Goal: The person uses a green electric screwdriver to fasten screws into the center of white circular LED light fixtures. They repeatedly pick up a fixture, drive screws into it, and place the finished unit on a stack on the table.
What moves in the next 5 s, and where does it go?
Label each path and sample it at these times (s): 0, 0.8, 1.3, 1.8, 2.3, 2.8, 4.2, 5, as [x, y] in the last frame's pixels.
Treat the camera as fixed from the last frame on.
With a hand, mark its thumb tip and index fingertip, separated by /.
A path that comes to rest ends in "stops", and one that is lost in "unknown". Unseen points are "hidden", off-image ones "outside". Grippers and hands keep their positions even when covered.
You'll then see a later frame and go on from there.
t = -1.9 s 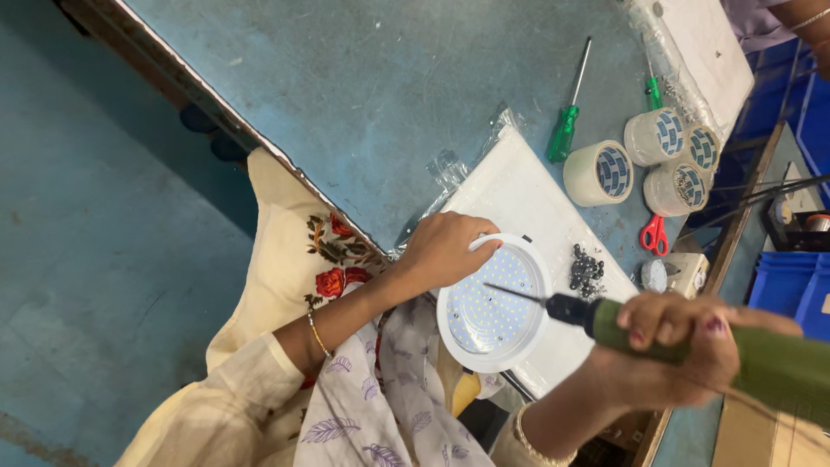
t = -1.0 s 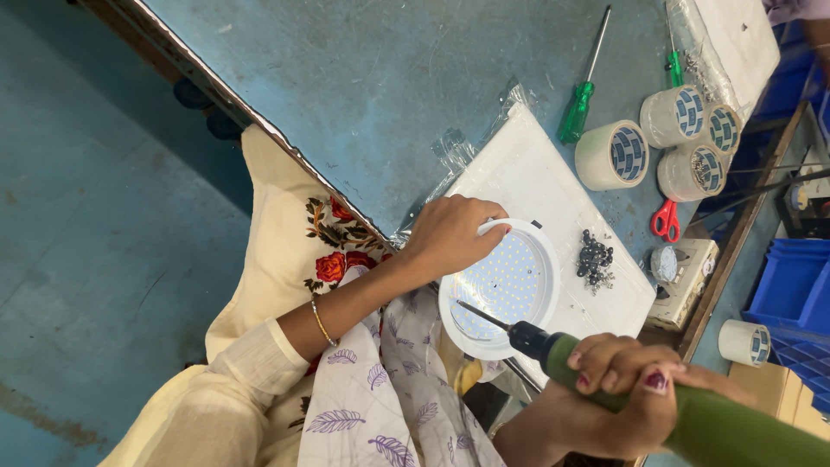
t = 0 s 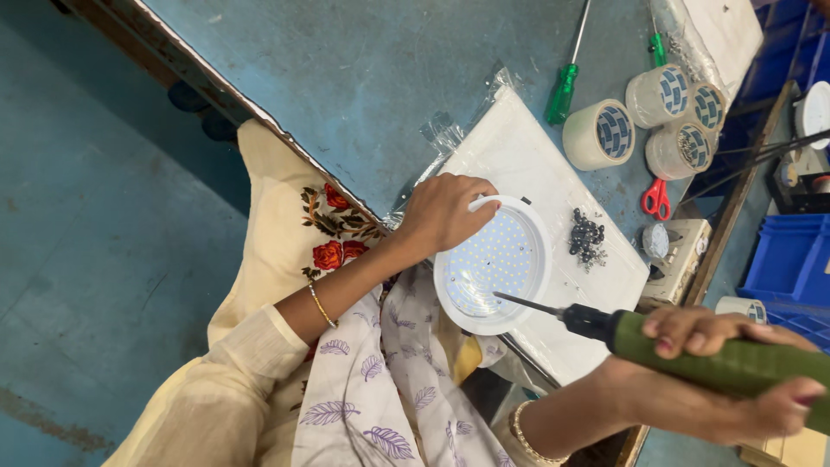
green electric screwdriver: [700, 355] [761, 399] [829, 452] outside outside outside stops
white round LED light fixture: [493, 265] [512, 286] [620, 33] [691, 20] [708, 8] stops
white round LED light fixture: hidden outside outside outside outside [614, 254] [530, 287] [538, 288]
left hand: [499, 204]/[495, 196] [490, 225]/[480, 218] [521, 1]/[505, 4] [586, 18]/outside outside [504, 269]/[528, 267] [478, 320]/[541, 253] [492, 323]/[543, 247]
right hand: [798, 410]/[730, 340] outside/[728, 387] [758, 393]/[704, 389] [790, 383]/[753, 344] outside/[789, 352] [637, 332]/[655, 308] [544, 293]/[548, 282] [546, 292]/[550, 280]

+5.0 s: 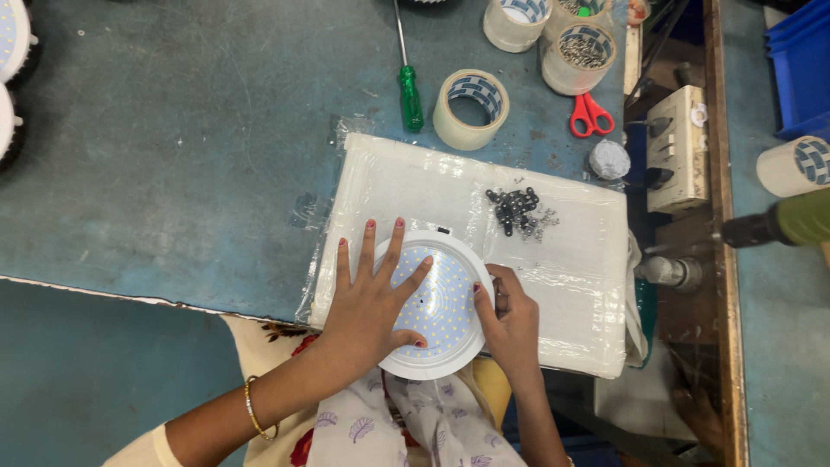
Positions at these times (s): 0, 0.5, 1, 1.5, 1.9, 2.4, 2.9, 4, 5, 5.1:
green electric screwdriver: [791, 221] [791, 221] [791, 221] outside outside [765, 241] [717, 244] [680, 249] outside outside
left hand: [424, 348]/[436, 255] [526, 241]/[538, 232] [490, 225]/[491, 226] [532, 217]/[533, 219] [517, 255]/[509, 245] [480, 302]/[486, 269] [477, 304]/[480, 262] [451, 331]/[448, 265] [524, 264]/[522, 256] [508, 288]/[505, 280]
right hand: [477, 288]/[479, 272] [631, 307]/[632, 302] [808, 302]/[795, 276] outside outside/[729, 246] outside/[720, 237] outside/[700, 240] [752, 325]/[594, 244] outside/[799, 289] outside/[826, 302]

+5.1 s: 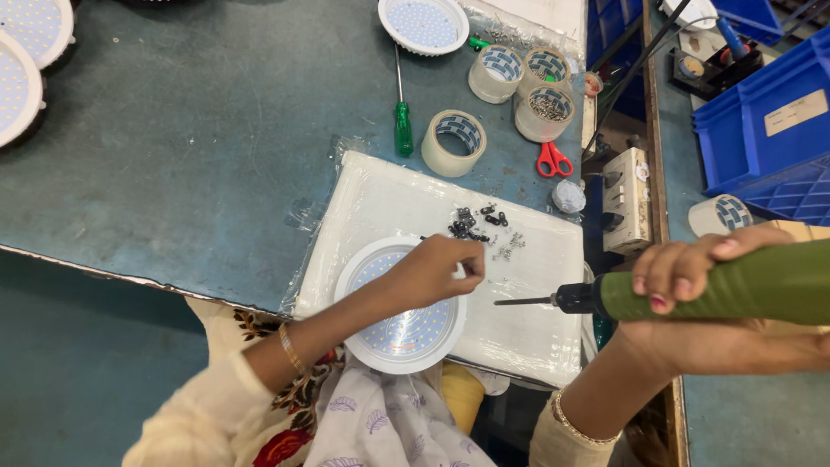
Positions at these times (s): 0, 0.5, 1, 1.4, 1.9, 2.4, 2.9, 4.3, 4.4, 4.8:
green electric screwdriver: [707, 288] [687, 293] [645, 318] [614, 335] [598, 363] [657, 315] [699, 310] [605, 273] [598, 264] [560, 214]
left hand: [473, 283]/[471, 276] [443, 313]/[446, 280] [427, 337]/[445, 288] [398, 351]/[424, 288] [400, 349]/[424, 287] [449, 258]/[446, 256] [473, 238]/[472, 242] [402, 328]/[393, 319] [404, 324]/[393, 314] [362, 269]/[338, 260]
right hand: outside/[708, 279] outside/[700, 291] [778, 399]/[628, 313] [684, 415]/[546, 328] [625, 439]/[533, 321] [781, 389]/[646, 306] [784, 380]/[667, 304] [731, 339]/[580, 277] [724, 338]/[572, 264] [603, 278]/[516, 209]

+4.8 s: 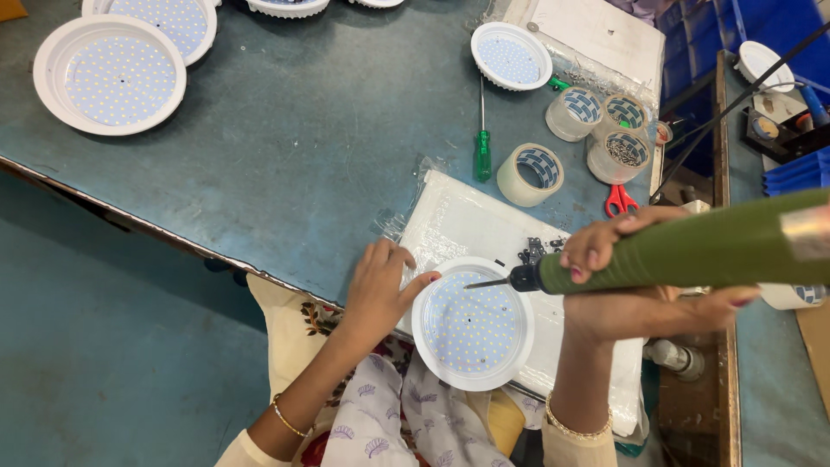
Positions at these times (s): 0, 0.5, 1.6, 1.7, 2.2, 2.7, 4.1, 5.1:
green electric screwdriver: [681, 250] [639, 212] [809, 294] [825, 311] [770, 333] [723, 331] [642, 323] [630, 331]
left hand: [439, 278]/[413, 267] [436, 271]/[419, 283] [531, 282]/[534, 279] [536, 275]/[534, 277] [521, 290]/[521, 281] [473, 333]/[494, 292] [435, 282]/[421, 298] [440, 281]/[427, 302]
right hand: [736, 314]/[622, 241] [681, 267]/[578, 214] outside/[788, 286] outside/[785, 305] outside/[777, 322] outside/[730, 325] [694, 402]/[559, 306] [662, 400]/[539, 299]

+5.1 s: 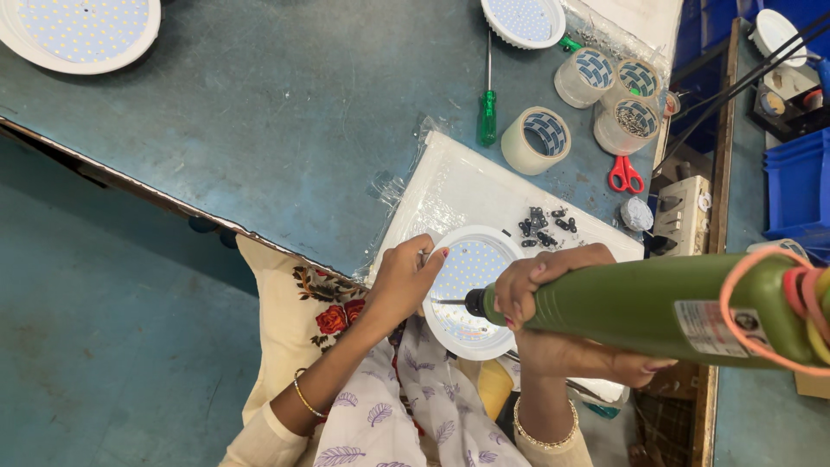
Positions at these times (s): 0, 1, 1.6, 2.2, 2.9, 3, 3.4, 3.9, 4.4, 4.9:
green electric screwdriver: [655, 309] [681, 297] [709, 355] [689, 359] [665, 383] [668, 382] [713, 311] [693, 284] [689, 284] [682, 280]
left hand: [445, 251]/[431, 273] [447, 252]/[423, 267] [449, 249]/[430, 267] [449, 246]/[432, 264] [452, 246]/[435, 260] [454, 245]/[436, 258] stops
right hand: [689, 380]/[556, 273] [739, 372]/[589, 279] [809, 436]/[657, 339] [673, 358]/[650, 330] [647, 411]/[626, 365] [659, 415]/[637, 345] [717, 285]/[700, 287] [695, 249]/[694, 259] [692, 255]/[690, 257] [657, 246]/[666, 252]

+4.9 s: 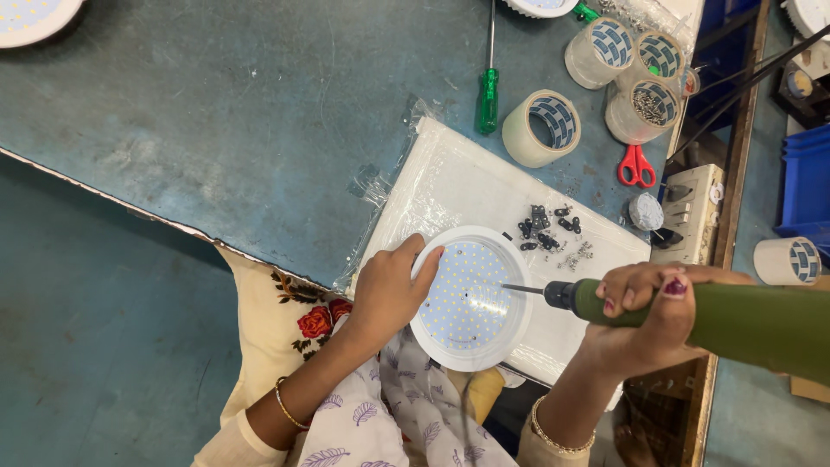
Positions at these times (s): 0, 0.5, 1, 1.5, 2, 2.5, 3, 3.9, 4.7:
green electric screwdriver: [700, 317] [734, 289] [709, 245] [700, 239] [773, 264] [804, 347] hidden hidden [735, 374]
white round LED light fixture: [469, 298] [465, 314] [461, 312] [462, 311] [463, 326] [516, 60] outside outside outside
white round LED light fixture: [31, 16] [31, 16] [31, 16] [31, 16] [31, 16] [31, 16] [31, 16] outside [461, 292]
left hand: [441, 251]/[421, 264] [438, 254]/[422, 260] [436, 254]/[418, 264] [437, 251]/[420, 262] [434, 258]/[415, 261] [440, 51]/[434, 60] outside [141, 27]/outside [391, 332]/[414, 321]
right hand: [674, 275]/[683, 281] [702, 248]/[699, 256] [634, 209]/[637, 210] [589, 208]/[603, 212] [725, 228]/[720, 223] [820, 327]/[803, 331] [761, 256]/[753, 253] [639, 183]/[628, 183] [798, 365]/[775, 357]

